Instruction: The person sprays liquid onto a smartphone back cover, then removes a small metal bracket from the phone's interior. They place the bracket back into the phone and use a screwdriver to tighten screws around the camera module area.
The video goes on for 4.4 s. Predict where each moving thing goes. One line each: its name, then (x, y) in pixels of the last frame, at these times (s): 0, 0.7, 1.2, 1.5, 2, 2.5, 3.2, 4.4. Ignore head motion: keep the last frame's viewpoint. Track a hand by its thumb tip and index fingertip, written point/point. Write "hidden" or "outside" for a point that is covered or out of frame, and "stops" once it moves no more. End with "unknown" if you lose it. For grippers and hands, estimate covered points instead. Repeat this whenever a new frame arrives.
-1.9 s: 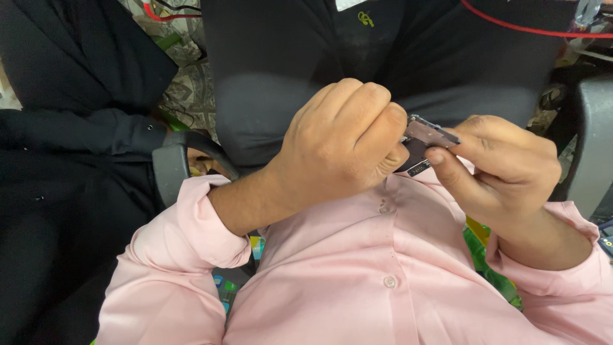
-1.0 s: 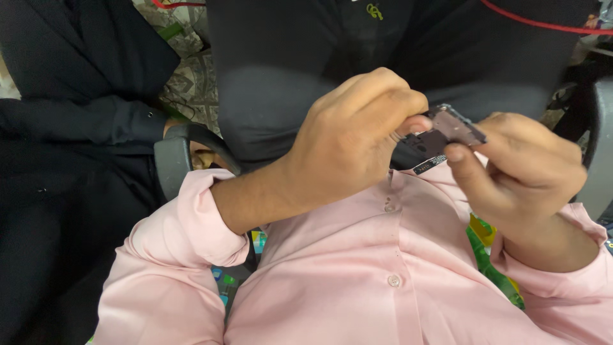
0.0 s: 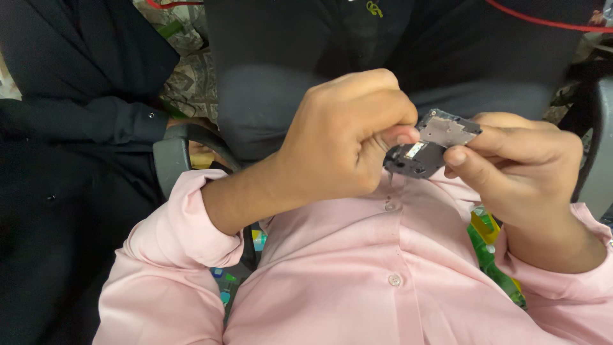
black phone motherboard cover bracket with metal plate: (431, 143) (470, 112) (488, 108) (481, 107) (479, 135) (495, 113) (498, 109) (440, 119)
left hand: (414, 129)/(401, 125) (400, 111)/(419, 92) (430, 133)/(435, 119) (428, 139)/(441, 133) (417, 138)/(424, 129) (427, 126)/(441, 119) (419, 112)/(429, 120) (420, 115)/(424, 113)
right hand: (446, 151)/(452, 136) (474, 130)/(487, 116) (501, 126)/(504, 121) (490, 125)/(484, 122) (472, 146)/(532, 86) (460, 135)/(468, 115) (471, 140)/(472, 128) (414, 145)/(436, 126)

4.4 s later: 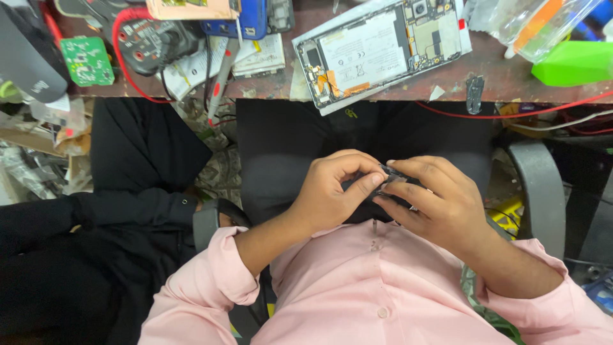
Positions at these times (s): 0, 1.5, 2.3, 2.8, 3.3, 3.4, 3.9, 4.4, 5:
black phone motherboard cover bracket with metal plate: (392, 178) (417, 24) (416, 23) (422, 22) (419, 22) (421, 23) (426, 27) (429, 11) (432, 14)
opened light blue smartphone with exposed battery: (379, 50) (379, 50) (379, 50) (385, 49) (384, 48) (385, 49) (383, 57) (387, 48) (400, 68)
left hand: (378, 176)/(383, 175) (365, 210)/(362, 209) (365, 209)/(362, 207) (345, 170)/(345, 164) (319, 136)/(319, 131) (320, 140)/(319, 134) (327, 152)/(325, 147) (334, 157)/(334, 151) (345, 182)/(339, 177)
right hand: (380, 198)/(387, 182) (405, 62)/(429, 38) (409, 50)/(432, 21) (413, 50)/outside (403, 68)/(445, 20) (401, 66)/(445, 18) (414, 59)/outside (460, 38)/outside (421, 68)/outside

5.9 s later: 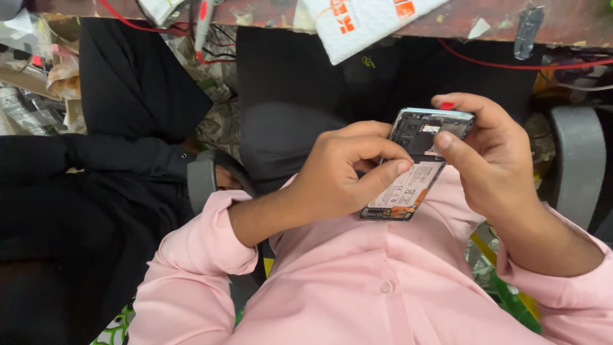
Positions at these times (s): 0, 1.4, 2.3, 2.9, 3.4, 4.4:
black phone motherboard cover bracket with metal plate: (428, 133) (433, 156) (428, 157) (430, 152) (430, 152) (434, 146)
opened light blue smartphone with exposed battery: (414, 167) (421, 179) (417, 179) (418, 177) (418, 176) (419, 167)
left hand: (402, 166)/(406, 159) (403, 172)/(398, 170) (396, 170)/(391, 170) (396, 167)/(391, 168) (397, 168)/(393, 169) (392, 145)/(389, 154)
right hand: (438, 139)/(440, 102) (448, 148)/(443, 148) (454, 148)/(437, 146) (431, 158)/(430, 142) (435, 160)/(430, 144) (442, 143)/(440, 137)

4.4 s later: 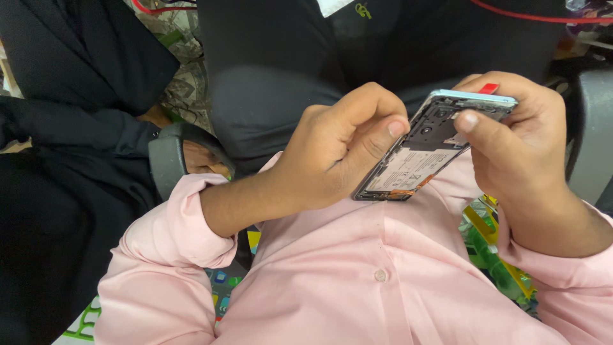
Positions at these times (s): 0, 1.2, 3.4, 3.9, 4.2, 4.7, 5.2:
black phone motherboard cover bracket with metal plate: (450, 124) (466, 119) hidden (418, 117) stops
opened light blue smartphone with exposed battery: (428, 149) (436, 147) (413, 125) (408, 147) stops
left hand: (400, 125)/(393, 135) (408, 141)/(403, 138) (411, 105)/(391, 104) (379, 112)/(358, 115) stops
right hand: (457, 118)/(454, 111) (452, 136)/(471, 99) (487, 109)/(484, 58) (457, 130)/(456, 73) (458, 123)/(457, 77) (457, 123)/(453, 80) (453, 128)/(452, 75)

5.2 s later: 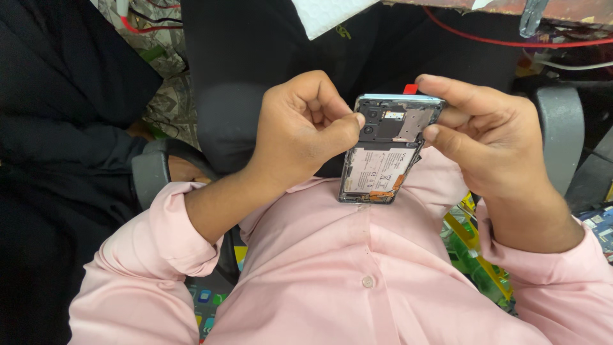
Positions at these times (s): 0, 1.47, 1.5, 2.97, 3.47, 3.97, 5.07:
black phone motherboard cover bracket with metal plate: (396, 122) (390, 123) (390, 123) (373, 107) (364, 109) (360, 112) (373, 132)
opened light blue smartphone with exposed battery: (386, 150) (382, 154) (381, 153) (368, 141) (361, 142) (359, 143) (374, 158)
right hand: (428, 133)/(424, 83) (419, 148)/(416, 80) (420, 148)/(417, 81) (402, 130)/(387, 73) (393, 131)/(376, 73) (393, 135)/(380, 66) (401, 161)/(393, 66)

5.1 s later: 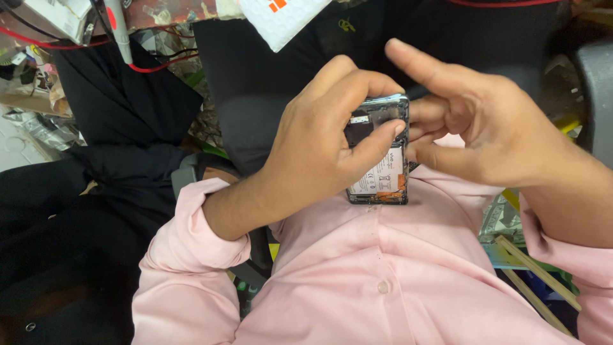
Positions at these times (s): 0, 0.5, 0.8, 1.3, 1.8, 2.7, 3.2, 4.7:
black phone motherboard cover bracket with metal plate: (375, 125) (381, 124) (389, 120) (397, 113) (407, 109) (410, 109) (416, 110) (420, 119)
opened light blue smartphone with exposed battery: (379, 153) (384, 155) (386, 153) (392, 152) (400, 152) (403, 151) stops
left hand: (396, 126)/(385, 98) (401, 129)/(388, 101) (405, 130)/(393, 100) (408, 126)/(398, 86) (414, 121)/(410, 80) (417, 121)/(412, 83) (421, 126)/(421, 82) (397, 112)/(402, 110)
right hand: (417, 153)/(392, 47) (424, 150)/(391, 64) (417, 146)/(393, 61) (431, 145)/(404, 57) (431, 145)/(407, 55) (441, 148)/(414, 57) (431, 135)/(418, 50) (445, 134)/(428, 95)

